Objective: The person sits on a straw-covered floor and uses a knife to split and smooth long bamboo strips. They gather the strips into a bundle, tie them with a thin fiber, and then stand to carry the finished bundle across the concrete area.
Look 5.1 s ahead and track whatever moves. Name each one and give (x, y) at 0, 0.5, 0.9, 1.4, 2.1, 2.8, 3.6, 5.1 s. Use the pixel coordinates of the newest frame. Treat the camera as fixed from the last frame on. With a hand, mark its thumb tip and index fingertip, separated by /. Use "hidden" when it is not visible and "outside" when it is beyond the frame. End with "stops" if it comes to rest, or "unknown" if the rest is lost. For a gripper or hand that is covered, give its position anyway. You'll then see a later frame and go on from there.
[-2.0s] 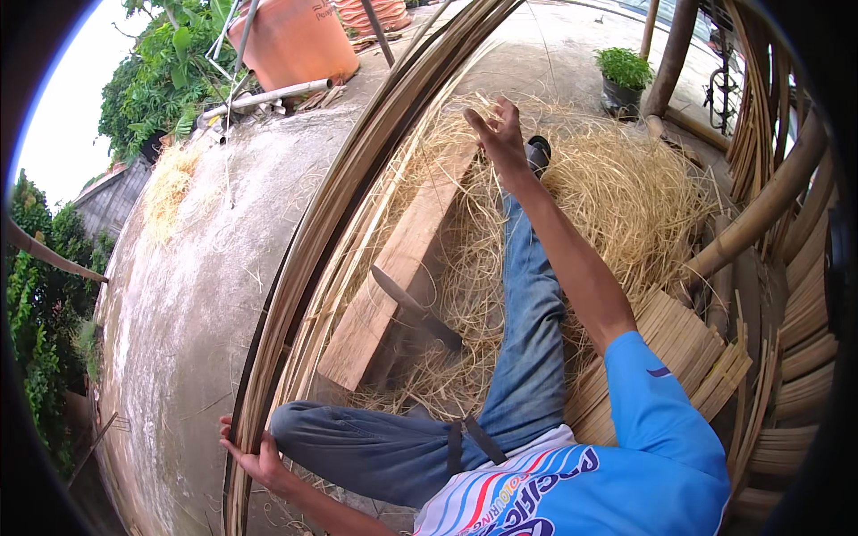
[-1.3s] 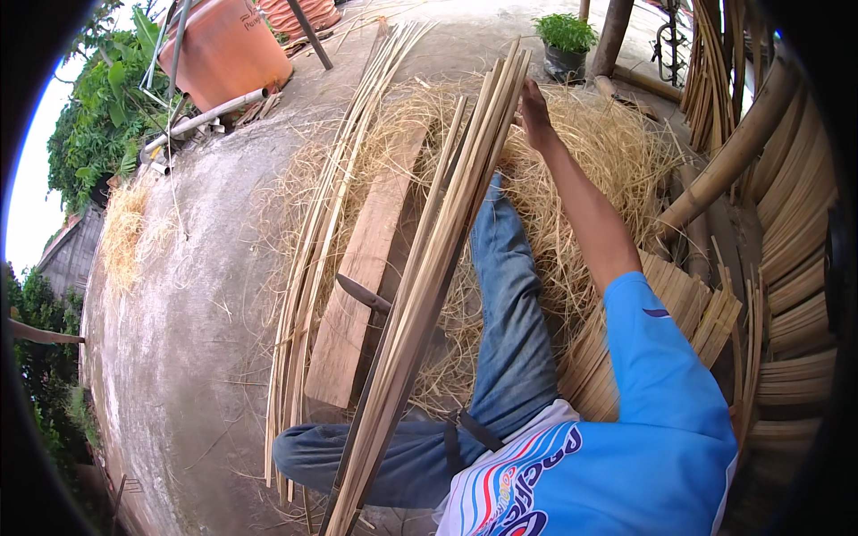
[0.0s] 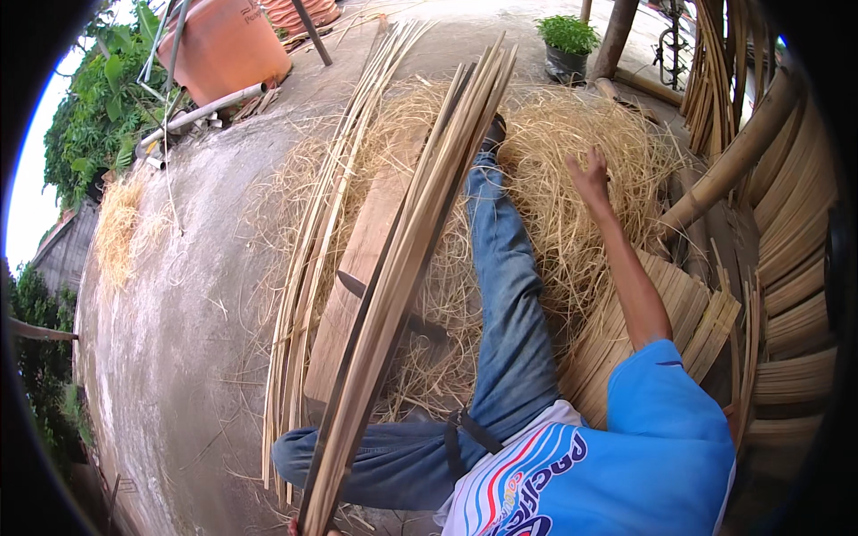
bundle of long bamboo strips: (398, 261) (377, 335) (390, 357) (404, 301) (306, 280) (330, 321) (309, 284) (356, 337)
left hand: (280, 518)/(276, 505) (371, 281)/(382, 256) (222, 506)/(214, 452) (378, 523)/(338, 509) (313, 403)/(279, 374) outside (335, 527)/(309, 523) (366, 432)/(321, 402)
right hand: (568, 156)/(589, 147) (332, 459)/(317, 426) (392, 300)/(380, 314) (418, 184)/(411, 195) (333, 232)/(334, 256) (315, 310)/(317, 320) (291, 250)/(289, 260) (398, 314)/(402, 310)

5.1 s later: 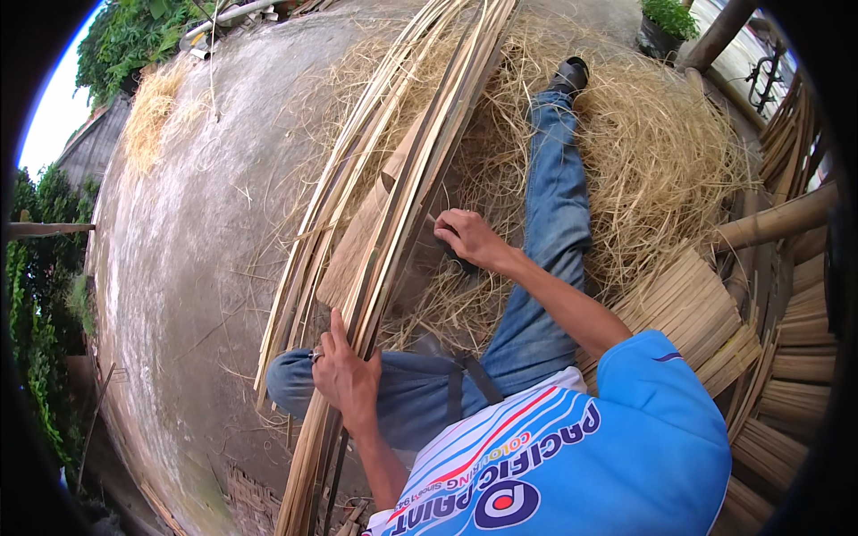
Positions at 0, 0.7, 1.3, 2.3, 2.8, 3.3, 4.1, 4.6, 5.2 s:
bundle of long bamboo strips: (386, 248) (385, 254) (383, 260) (385, 248) (383, 258) (383, 268) (392, 236) (391, 242) (384, 267)
left hand: (373, 353)/(332, 313) (370, 356)/(330, 310) (370, 350)/(327, 309) (368, 347)/(330, 312) (385, 343)/(331, 311) (386, 348)/(340, 317) (357, 373)/(367, 377) (340, 351)/(342, 353) (354, 351)/(344, 344)
right hand: (437, 233)/(441, 229) (428, 194)/(423, 189) (402, 173)/(414, 172) (419, 132)/(429, 134) (473, 152)/(459, 158) (401, 233)/(409, 246) (398, 232)/(387, 242) (400, 215)/(394, 227) (411, 218)/(407, 225)

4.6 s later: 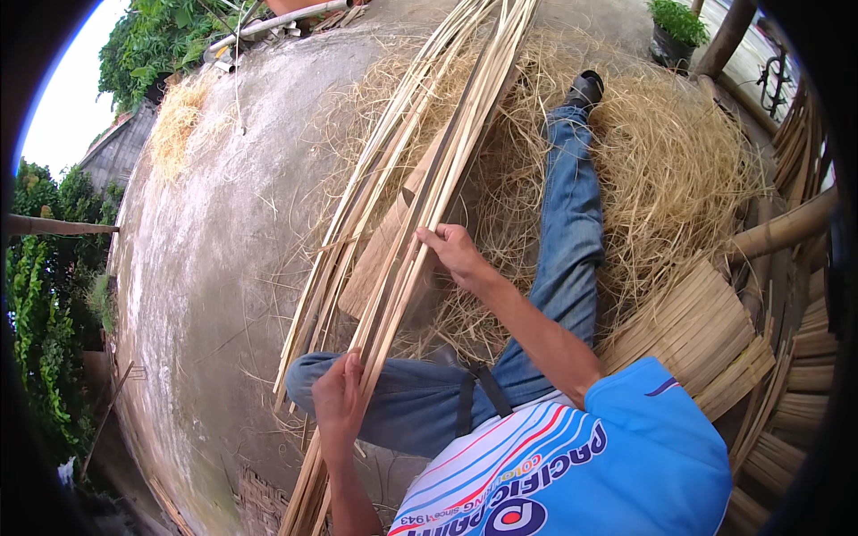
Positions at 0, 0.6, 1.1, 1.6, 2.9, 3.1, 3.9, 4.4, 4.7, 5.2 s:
bundle of long bamboo strips: (409, 255) (403, 279) (403, 274) (397, 278) (393, 289) (391, 291) (396, 280) (394, 281) (400, 276) (397, 263)
left hand: (357, 356)/(359, 358) (371, 358)/(362, 351) (351, 351)/(348, 345) (357, 357)/(344, 352) (380, 359)/(352, 352) (380, 361)/(352, 354) (379, 360)/(351, 353) (379, 360)/(351, 354) (379, 358)/(352, 350) (360, 352)/(335, 345)
right hand: (418, 229)/(413, 240) (429, 232)/(425, 239) (420, 227)/(412, 234) (404, 228)/(400, 236) (395, 281)/(404, 274) (385, 307)/(395, 304) (422, 209)/(431, 210) (399, 265)/(410, 260) (428, 209)/(435, 209) (442, 223)/(448, 222)

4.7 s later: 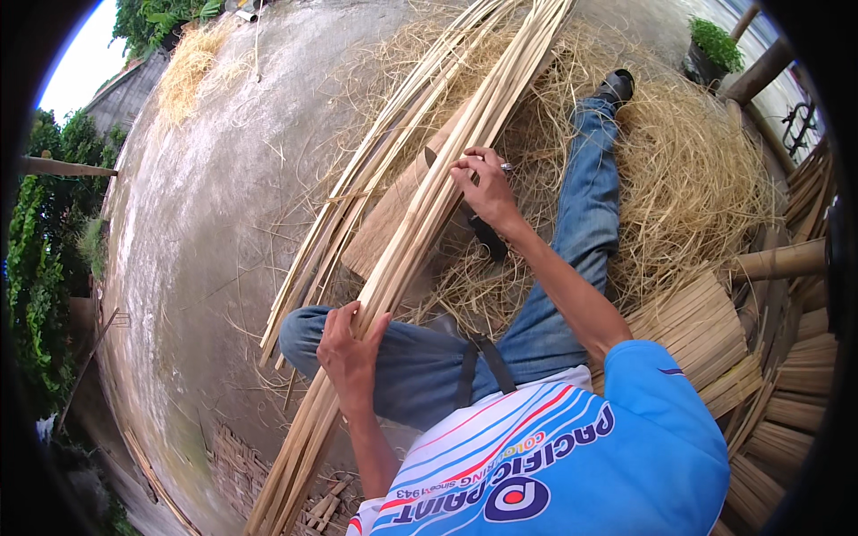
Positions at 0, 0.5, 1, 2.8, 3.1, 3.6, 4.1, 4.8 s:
bundle of long bamboo strips: (416, 234) (415, 221) (413, 226) (428, 218) (395, 283) (355, 356) (407, 161) (403, 211)
left hand: (384, 317)/(356, 306) (365, 309)/(338, 299) (371, 316)/(343, 299) (352, 322)/(337, 307) (395, 409)/(399, 381) (280, 513)/(272, 476) (238, 489)/(231, 471) (250, 396)/(250, 379)
right hand: (452, 171)/(458, 173) (464, 187)/(469, 188) (469, 203)/(459, 203) (464, 150)/(455, 162) (453, 158)/(462, 177) (454, 182)/(421, 194) (399, 149)/(392, 146) (488, 111)/(474, 127)

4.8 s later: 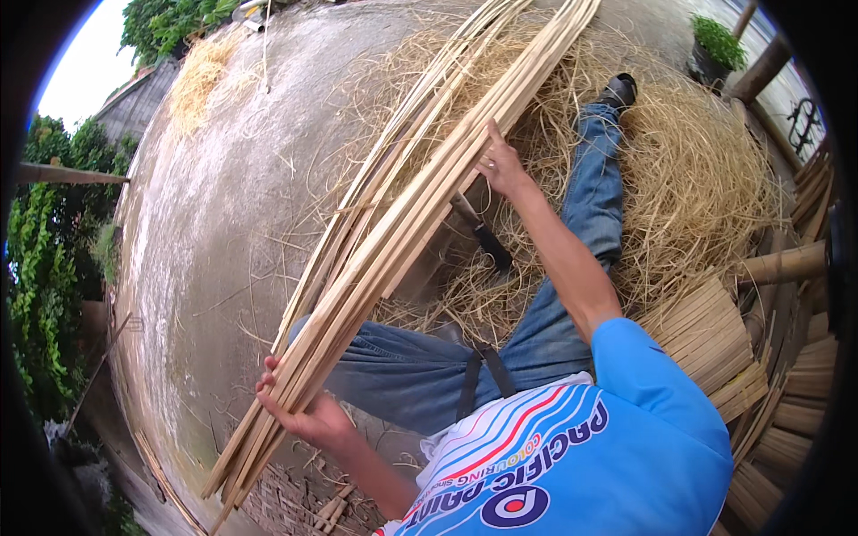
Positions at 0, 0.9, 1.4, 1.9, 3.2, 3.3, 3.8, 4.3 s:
bundle of long bamboo strips: (409, 221) (386, 280) (375, 286) (369, 295) (360, 334) (359, 337) (364, 332) (359, 343)
left hand: (260, 395)/(260, 379) (293, 392)/(296, 374) (295, 390)/(297, 370) (295, 389)/(295, 369) (224, 489)/(231, 467) (226, 480)/(229, 459) (220, 482)/(229, 471) (223, 463)/(235, 439)
right hand: (494, 120)/(481, 136) (361, 401)/(359, 392) (342, 343)/(353, 335) (355, 306)/(355, 291) (368, 314)/(346, 302) (367, 315)/(347, 303) (354, 310)/(349, 301) (343, 328)/(337, 321)

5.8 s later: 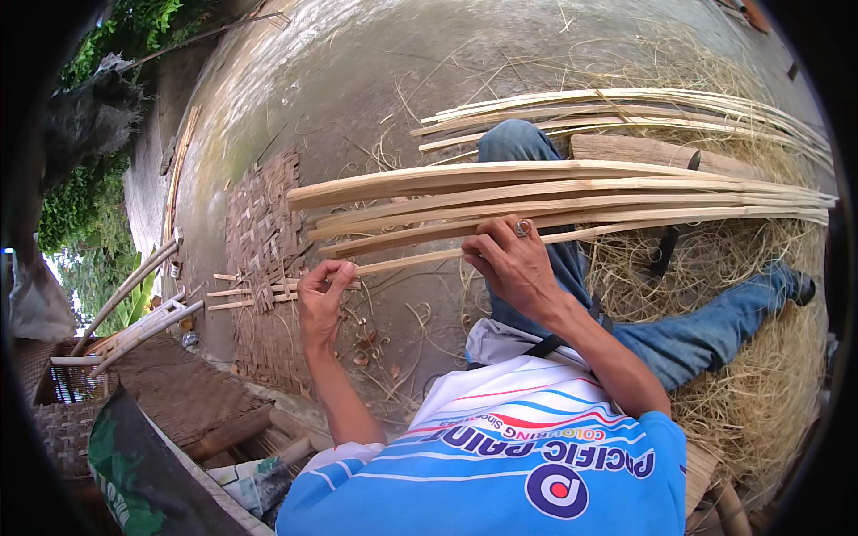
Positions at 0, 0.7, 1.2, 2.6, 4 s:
bundle of long bamboo strips: (543, 201) (547, 196) (549, 194) (550, 192) (727, 249)
left hand: (349, 266)/(354, 266) (385, 242)/(384, 254) (398, 244)/(401, 250) (360, 203)/(353, 197) (650, 288)/(640, 284)
right hand: (471, 259)/(473, 248) (478, 259)/(479, 246) (492, 237)/(487, 216) (498, 241)/(482, 218) (751, 240)/(727, 215)

